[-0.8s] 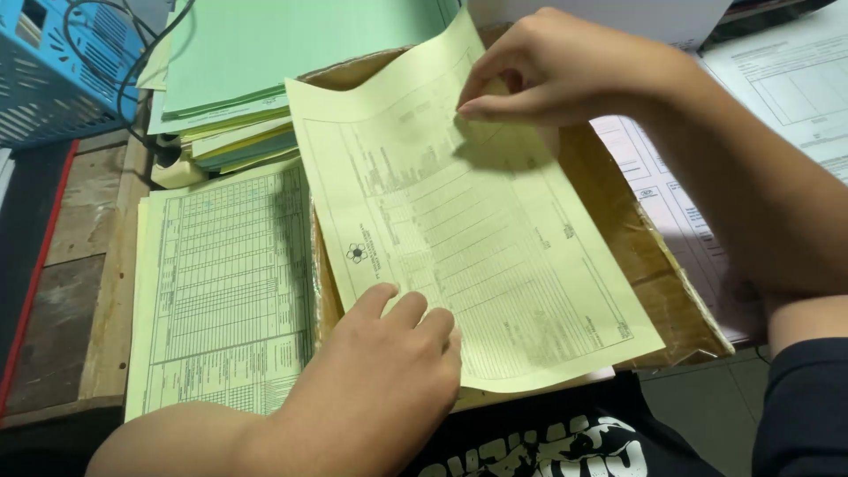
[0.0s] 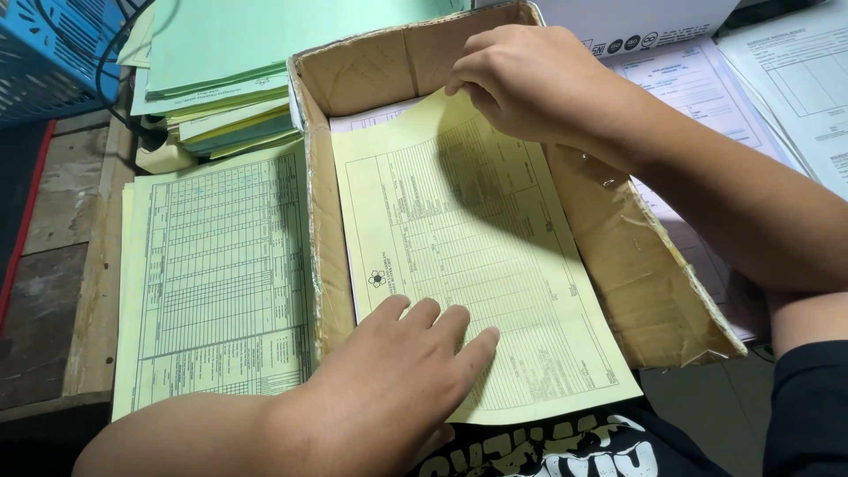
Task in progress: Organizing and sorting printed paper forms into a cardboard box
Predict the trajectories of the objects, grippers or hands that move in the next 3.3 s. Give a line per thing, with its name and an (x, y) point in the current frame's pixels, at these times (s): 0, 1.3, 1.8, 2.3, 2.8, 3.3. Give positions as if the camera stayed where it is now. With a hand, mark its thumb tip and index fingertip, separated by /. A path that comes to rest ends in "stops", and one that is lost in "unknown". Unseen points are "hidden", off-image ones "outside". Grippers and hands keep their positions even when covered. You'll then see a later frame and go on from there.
yellow printed form with logo: (466, 258) (452, 241) (454, 254) stops
left hand: (448, 428)/(483, 337) (445, 408)/(467, 313) (307, 143)/(238, 39) (264, 155)/(261, 53) (272, 133)/(270, 41) (234, 93)/(221, 31)
right hand: (474, 81)/(457, 93) (566, 371)/(519, 269) (561, 16)/(581, 56) (555, 31)/(565, 69) (560, 31)/(567, 67) (570, 33)/(572, 67)

